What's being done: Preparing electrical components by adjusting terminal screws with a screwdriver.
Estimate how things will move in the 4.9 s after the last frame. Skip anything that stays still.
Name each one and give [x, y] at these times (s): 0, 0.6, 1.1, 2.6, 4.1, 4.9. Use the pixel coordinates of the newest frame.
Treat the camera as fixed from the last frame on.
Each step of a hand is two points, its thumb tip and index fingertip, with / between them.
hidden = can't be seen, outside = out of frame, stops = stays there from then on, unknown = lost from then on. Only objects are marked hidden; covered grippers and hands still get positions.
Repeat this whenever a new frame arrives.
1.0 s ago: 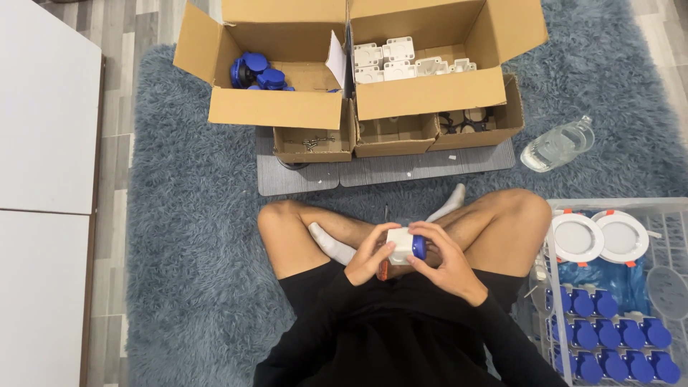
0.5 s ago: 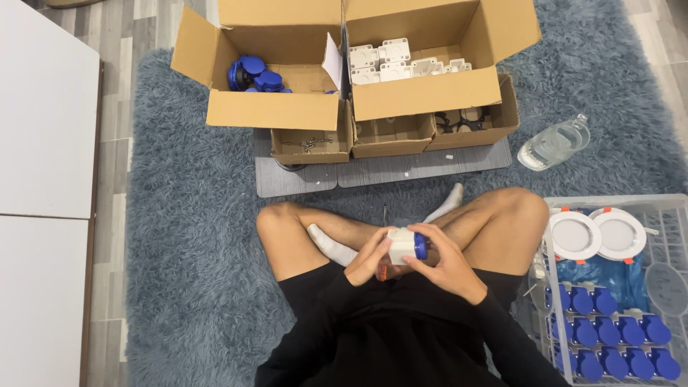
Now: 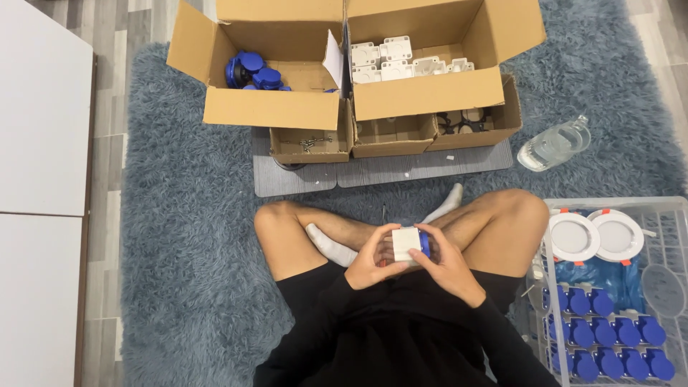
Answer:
white socket with blue cap: [410, 244] [410, 243] [412, 247] [406, 248] [414, 249] [647, 295]
left hand: [410, 269]/[402, 225] [405, 258]/[401, 226] [410, 267]/[404, 230] [400, 255]/[398, 226] [413, 267]/[408, 230] [376, 240]/[377, 224]
right hand: [408, 254]/[412, 226] [409, 258]/[414, 226] [418, 247]/[417, 223] [406, 267]/[410, 233] [416, 259]/[417, 230] [632, 297]/[658, 287]

